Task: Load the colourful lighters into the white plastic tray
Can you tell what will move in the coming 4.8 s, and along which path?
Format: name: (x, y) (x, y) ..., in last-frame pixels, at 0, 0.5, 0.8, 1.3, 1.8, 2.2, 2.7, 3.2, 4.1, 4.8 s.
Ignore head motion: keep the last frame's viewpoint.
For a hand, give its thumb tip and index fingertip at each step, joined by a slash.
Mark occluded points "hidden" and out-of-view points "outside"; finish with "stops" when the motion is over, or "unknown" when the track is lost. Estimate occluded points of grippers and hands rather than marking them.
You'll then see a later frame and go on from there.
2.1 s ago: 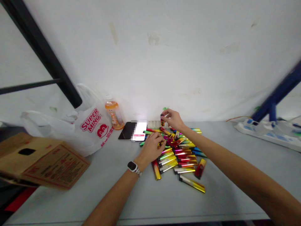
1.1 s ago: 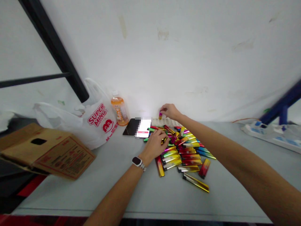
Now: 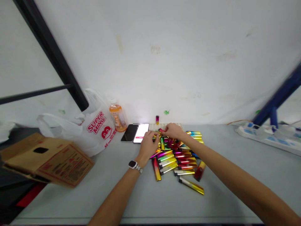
red and gold lighter: (156, 136) (164, 129) (163, 133) (165, 138) (164, 138) (164, 138) (166, 135) (167, 133) (160, 121) (160, 121)
left hand: (158, 135)/(159, 136) (169, 125)/(170, 130) (168, 130)/(169, 135) (164, 132)/(167, 142) stops
right hand: (161, 132)/(167, 134) (171, 132)/(170, 133) (175, 134)/(174, 138) (172, 136)/(174, 145) (171, 137)/(174, 146) (171, 137)/(172, 146) (170, 139)/(169, 135) (172, 128)/(172, 126) (160, 118)/(160, 119) (161, 118)/(160, 119)

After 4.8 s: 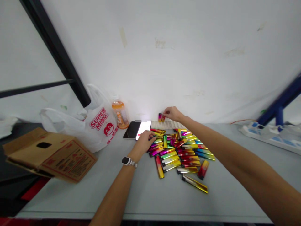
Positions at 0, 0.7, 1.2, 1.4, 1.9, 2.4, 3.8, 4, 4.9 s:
blue and gold lighter: hidden hidden hidden hidden (160, 130) (174, 131) (182, 135) (181, 136) (172, 136)
left hand: (155, 138)/(156, 136) (157, 138)/(157, 136) (158, 139)/(157, 138) (159, 138)/(157, 137) (165, 131)/(162, 130) (173, 134)/(174, 131) (170, 137)/(170, 141) (170, 137)/(170, 141) (173, 139)/(171, 134)
right hand: (164, 115)/(164, 116) (165, 118)/(161, 115) (167, 123)/(163, 113) (167, 123)/(163, 113) (171, 123)/(168, 117) (170, 129)/(171, 134) (176, 131)/(178, 140) (176, 133)/(178, 140) (173, 135)/(172, 137)

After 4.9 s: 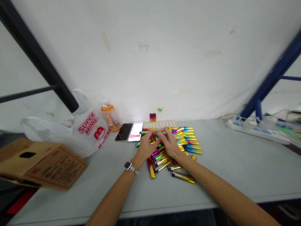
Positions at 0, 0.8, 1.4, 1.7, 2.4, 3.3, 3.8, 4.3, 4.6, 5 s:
blue and gold lighter: (159, 136) (148, 117) stops
green and gold lighter: (157, 141) (157, 141) (157, 141) (157, 141) (157, 141) (157, 132) (166, 130) (172, 132) stops
left hand: (161, 138)/(160, 133) (148, 115)/(147, 114) (148, 116)/(149, 115) (149, 115)/(150, 115) (144, 120)/(147, 113) (144, 131)/(148, 130) (151, 132)/(155, 132) (159, 137)/(162, 138) stops
right hand: (160, 134)/(160, 136) (164, 130)/(162, 125) (163, 129)/(159, 132) (164, 128)/(160, 133) (161, 134)/(159, 136) (156, 137)/(154, 135) (164, 130)/(168, 127) (167, 129)/(170, 139) stops

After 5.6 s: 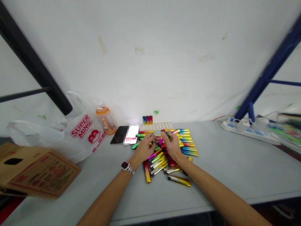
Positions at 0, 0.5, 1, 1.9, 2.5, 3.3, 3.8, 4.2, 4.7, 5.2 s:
green and gold lighter: (168, 136) (168, 135) (159, 137) (159, 118) stops
red and gold lighter: hidden hidden hidden hidden hidden hidden hidden (159, 134) (161, 129) (169, 134)
left hand: (155, 143)/(159, 142) (155, 142)/(159, 143) (157, 139)/(159, 137) (160, 117)/(162, 116) (160, 116)/(161, 116) (158, 118)/(159, 119) (156, 122)/(160, 120) (148, 137)/(152, 139) (148, 138)/(152, 140) (151, 140)/(156, 141)
right hand: (162, 133)/(165, 142) (164, 135)/(166, 142) (159, 135)/(160, 139) (172, 124)/(169, 130) (174, 123)/(169, 133) (173, 125)/(172, 132) (166, 139)/(162, 136) (161, 142)/(157, 140) (162, 126)/(161, 129) (165, 130)/(163, 135)

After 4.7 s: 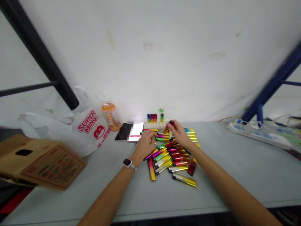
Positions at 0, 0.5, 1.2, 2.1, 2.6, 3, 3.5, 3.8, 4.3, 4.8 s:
red and gold lighter: (167, 127) (176, 133) (176, 134) (175, 135) (175, 135) (166, 136) (168, 129) (160, 116) stops
left hand: (154, 136)/(158, 138) (157, 138)/(162, 140) (159, 140)/(163, 142) (159, 141)/(164, 143) (160, 141)/(164, 142) (166, 139)/(167, 135) (166, 127)/(165, 125) (162, 115)/(163, 114) stops
right hand: (169, 124)/(167, 127) (173, 129)/(170, 134) (171, 133)/(173, 140) (171, 131)/(172, 139) (171, 134)/(173, 140) (169, 133)/(168, 138) (174, 128)/(173, 130) (179, 126)/(177, 129) (178, 126)/(174, 132) (180, 124)/(177, 131)

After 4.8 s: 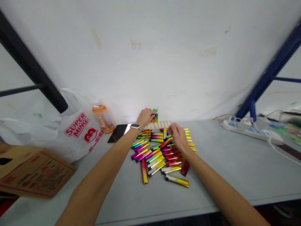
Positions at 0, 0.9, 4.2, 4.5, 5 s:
gold lighter with black top: hidden (164, 133) hidden (164, 137) (161, 126)
left hand: (154, 115)/(155, 116) (151, 126)/(154, 125) (154, 141)/(154, 140) stops
right hand: (172, 124)/(169, 131) (167, 135)/(162, 134) unknown

